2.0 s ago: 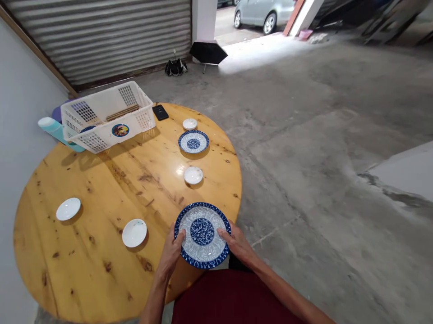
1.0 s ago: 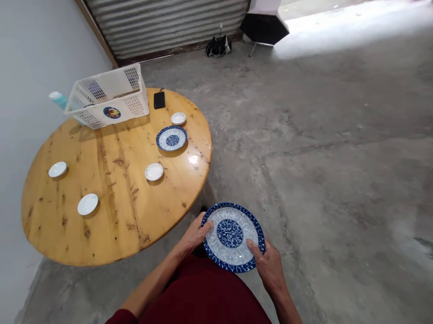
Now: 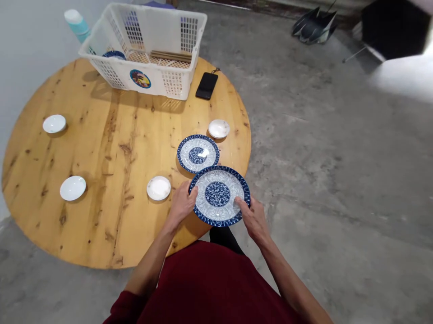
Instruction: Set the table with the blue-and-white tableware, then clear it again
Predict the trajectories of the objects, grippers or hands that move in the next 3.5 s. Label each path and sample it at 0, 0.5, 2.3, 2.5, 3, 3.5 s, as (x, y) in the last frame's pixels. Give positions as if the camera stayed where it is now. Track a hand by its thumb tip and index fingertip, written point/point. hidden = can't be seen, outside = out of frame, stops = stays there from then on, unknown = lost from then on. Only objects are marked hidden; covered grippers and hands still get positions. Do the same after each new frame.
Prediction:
blue-and-white patterned plate: (219, 195) (207, 161) (197, 155) (200, 159) (205, 191) (234, 194)
left hand: (196, 187)/(197, 191) (187, 160)/(188, 165) (184, 149)/(184, 154) (189, 154)/(189, 159) (188, 185)/(187, 183) (223, 183)/(219, 184)
right hand: (237, 197)/(235, 200) (225, 158)/(228, 163) (208, 149)/(210, 155) (214, 152)/(212, 155) (221, 180)/(217, 177) (253, 186)/(241, 183)

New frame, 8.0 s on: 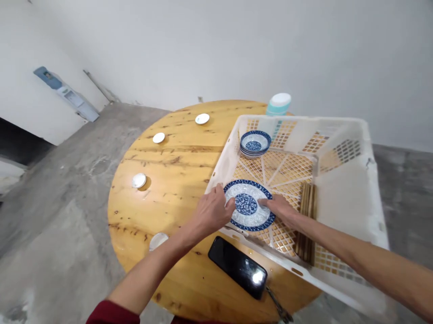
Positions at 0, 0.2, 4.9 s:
left hand: (231, 199)/(224, 191) (213, 207)/(212, 192) (124, 126)/(128, 127)
right hand: (259, 203)/(259, 204) (265, 196)/(266, 199) unknown

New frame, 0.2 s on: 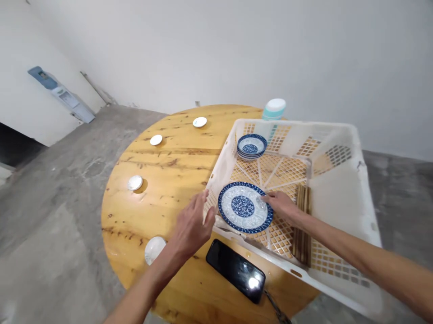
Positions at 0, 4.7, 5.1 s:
blue-and-white patterned plate: (244, 207) hidden (221, 166)
left hand: (212, 208)/(211, 193) (121, 128)/(125, 129) (136, 119)/(139, 122)

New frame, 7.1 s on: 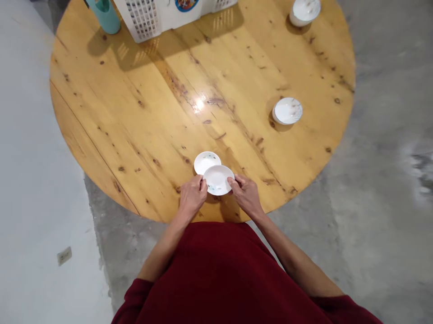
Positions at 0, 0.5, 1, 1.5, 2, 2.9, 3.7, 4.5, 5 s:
small white saucer: (219, 180) (209, 165) (200, 166) (206, 174) (214, 204) (351, 234) (319, 121) (284, 106) (279, 108)
left hand: (202, 180)/(205, 187) (197, 167)/(195, 165) (194, 163)/(191, 162) (198, 174)/(197, 178) (208, 205)/(207, 208) (349, 231)/(346, 237) (312, 120)/(312, 125) (285, 105)/(271, 104) (280, 107)/(267, 104)
right hand: (228, 177)/(229, 186) (221, 164)/(218, 157) (217, 162)/(214, 155) (218, 177)/(214, 174) (228, 208)/(224, 205) (375, 241)/(359, 233) (347, 116)/(332, 120) (304, 95)/(290, 96) (299, 97)/(286, 99)

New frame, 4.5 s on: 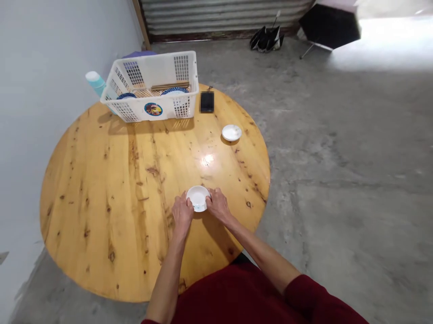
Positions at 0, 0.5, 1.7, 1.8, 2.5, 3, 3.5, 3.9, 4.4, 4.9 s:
small white saucer: (198, 198) (196, 197) (234, 242) (247, 243) (352, 253) (309, 176) (271, 156) (248, 131) (232, 129) (232, 132)
left hand: (187, 199)/(186, 193) (185, 199)/(184, 191) (222, 240)/(226, 236) (237, 243)/(240, 239) (341, 252)/(338, 249) (297, 174)/(297, 178) (261, 158)/(257, 158) (242, 135)/(240, 136) (230, 133)/(229, 136) (230, 136)/(225, 137)
right hand: (209, 196)/(206, 192) (206, 196)/(204, 192) (244, 245)/(239, 236) (261, 248)/(254, 237) (374, 258)/(354, 250) (319, 172)/(308, 173) (280, 152)/(273, 155) (254, 126)/(246, 129) (237, 123)/(231, 126) (236, 124)/(231, 127)

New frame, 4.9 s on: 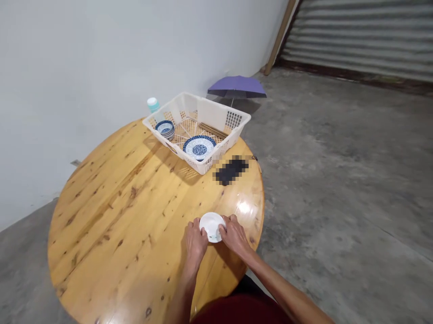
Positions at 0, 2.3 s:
small white saucer: (212, 227) (363, 240)
left hand: (201, 229)/(202, 224) (356, 234)/(344, 230)
right hand: (222, 225)/(221, 220) (379, 239)/(355, 229)

